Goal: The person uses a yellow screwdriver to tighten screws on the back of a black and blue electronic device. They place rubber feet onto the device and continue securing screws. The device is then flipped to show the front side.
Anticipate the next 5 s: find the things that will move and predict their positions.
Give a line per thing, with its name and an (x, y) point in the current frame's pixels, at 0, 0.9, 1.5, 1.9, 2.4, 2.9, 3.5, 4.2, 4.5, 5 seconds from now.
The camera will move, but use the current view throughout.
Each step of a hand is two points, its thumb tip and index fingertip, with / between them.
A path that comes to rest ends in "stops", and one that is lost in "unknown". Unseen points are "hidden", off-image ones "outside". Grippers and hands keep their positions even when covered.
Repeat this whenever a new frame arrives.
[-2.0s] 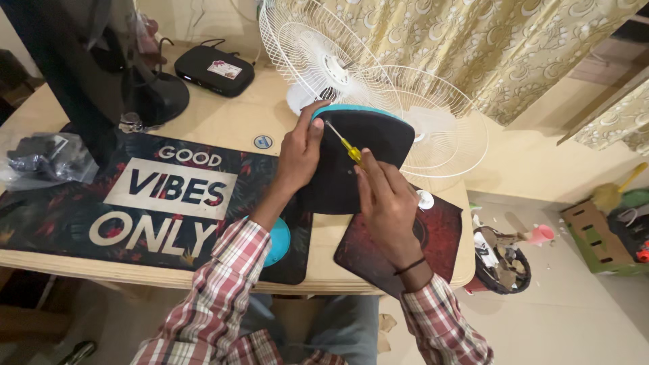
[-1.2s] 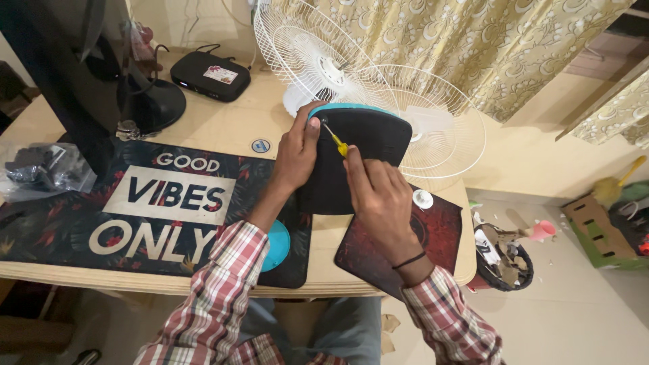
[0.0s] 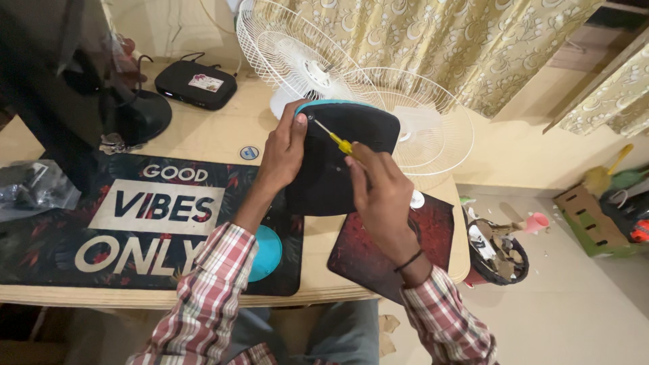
yellow screwdriver: (346, 147) (331, 143) (327, 133) (326, 136) (353, 143) (336, 142) (330, 143) (331, 134) (343, 137) (337, 137)
left hand: (302, 112)/(308, 100) (295, 112)/(300, 103) (297, 113)/(302, 107) (296, 112)/(301, 104) (298, 115)/(302, 106) (296, 114)/(305, 107) (299, 115)/(306, 109) (299, 109)/(303, 111) (298, 110)/(304, 113) (298, 108)/(304, 118)
right hand: (351, 161)/(356, 146) (333, 159)/(335, 141) (329, 144)/(334, 131) (328, 141)/(335, 150) (364, 151)/(363, 142) (342, 156)/(341, 135) (336, 159)/(336, 138) (336, 134)/(340, 147) (352, 135)/(352, 138) (339, 149)/(340, 128)

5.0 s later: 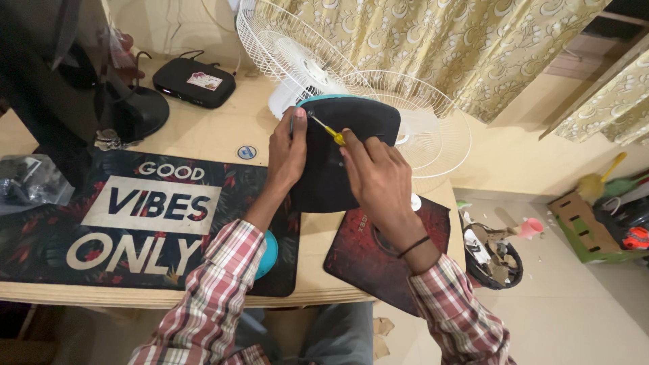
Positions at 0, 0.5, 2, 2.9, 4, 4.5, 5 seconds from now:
right hand: (341, 151)/(343, 130) (340, 149)/(342, 127) (346, 157)/(352, 147) (346, 159)/(333, 131) (342, 134)/(341, 148) (353, 154)/(354, 131) (349, 149)/(345, 125)

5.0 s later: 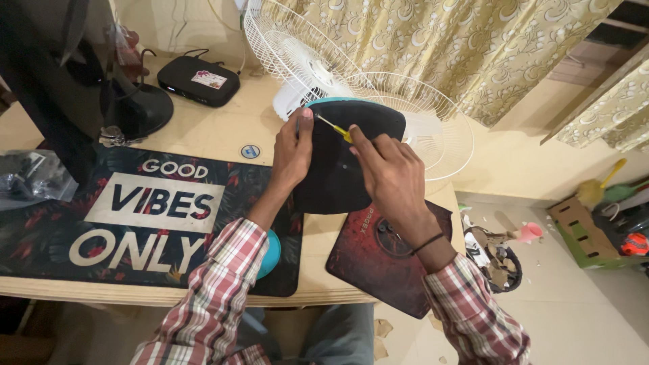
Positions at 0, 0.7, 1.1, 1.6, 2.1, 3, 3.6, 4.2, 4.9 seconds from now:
yellow screwdriver: (348, 137) (340, 131) (334, 134) (337, 133) (351, 145) (339, 139) (330, 130) (343, 142) (341, 143)
left hand: (306, 111)/(313, 123) (309, 114)/(312, 113) (309, 110)/(312, 113) (306, 108)/(310, 110) (311, 112)/(306, 104) (310, 113)/(312, 114) (307, 109)/(310, 114) (306, 111)/(307, 111) (306, 114)/(309, 122)
right hand: (353, 150)/(351, 126) (359, 150)/(348, 121) (336, 145)/(346, 148) (344, 133)/(346, 142) (357, 149)/(356, 145) (345, 153)/(344, 133) (334, 141)/(342, 140) (355, 142)/(340, 155) (344, 152)/(347, 135)

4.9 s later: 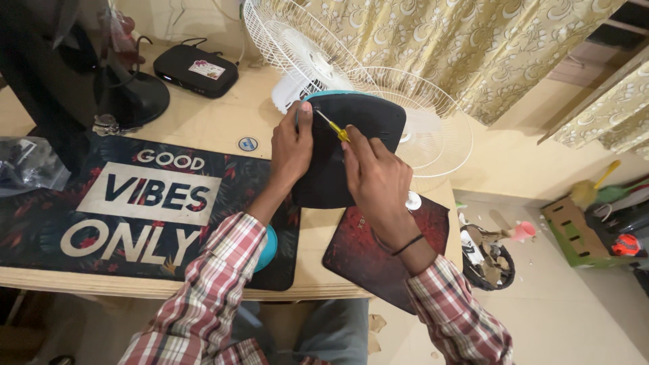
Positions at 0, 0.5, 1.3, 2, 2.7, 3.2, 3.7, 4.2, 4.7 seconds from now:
yellow screwdriver: (343, 135) (339, 122) (331, 125) (344, 138) (334, 132) (326, 126) (345, 140) (341, 137) (340, 137)
right hand: (345, 145)/(348, 127) (360, 140)/(346, 111) (336, 126)/(335, 129) (349, 149)/(349, 132) (344, 151)/(340, 124) (328, 138)/(336, 139) (360, 136)/(338, 151) (344, 147)/(345, 124) (344, 147)/(345, 126)

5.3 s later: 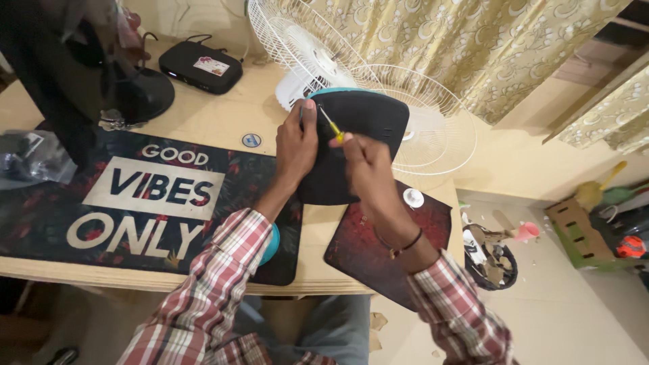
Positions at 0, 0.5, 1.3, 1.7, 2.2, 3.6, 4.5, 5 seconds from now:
right hand: (347, 134)/(331, 145) (352, 141)/(348, 137) (358, 147)/(344, 122) (344, 129)/(342, 128) (349, 139)/(348, 140) (350, 147)/(344, 128) (345, 144)/(343, 146) (342, 149)/(347, 128)

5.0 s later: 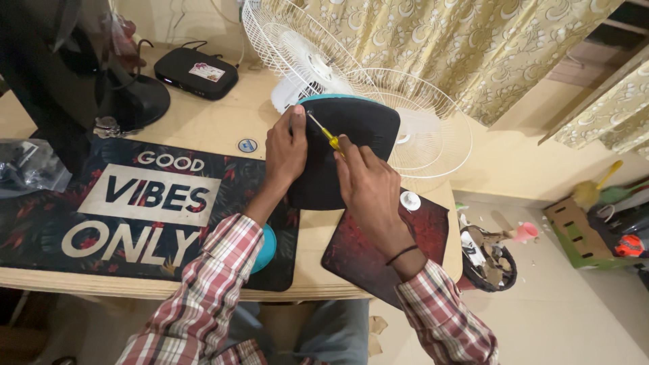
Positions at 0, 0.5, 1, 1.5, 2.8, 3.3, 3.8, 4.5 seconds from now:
yellow screwdriver: (335, 143) (333, 137) (328, 137) (339, 143) (331, 151) (337, 139) (336, 149) (393, 188)
left hand: (300, 106)/(303, 121) (299, 108)/(304, 121) (297, 107)/(302, 114) (301, 111)/(307, 117) (303, 110)/(307, 117) (306, 112)/(308, 116) (306, 112)/(307, 113) (298, 126)/(303, 132)
right hand: (336, 155)/(341, 135) (347, 158)/(339, 131) (335, 133)/(330, 140) (343, 150)/(345, 141) (342, 149)/(320, 157) (338, 147)/(342, 132) (345, 144)/(326, 160) (395, 191)/(384, 193)

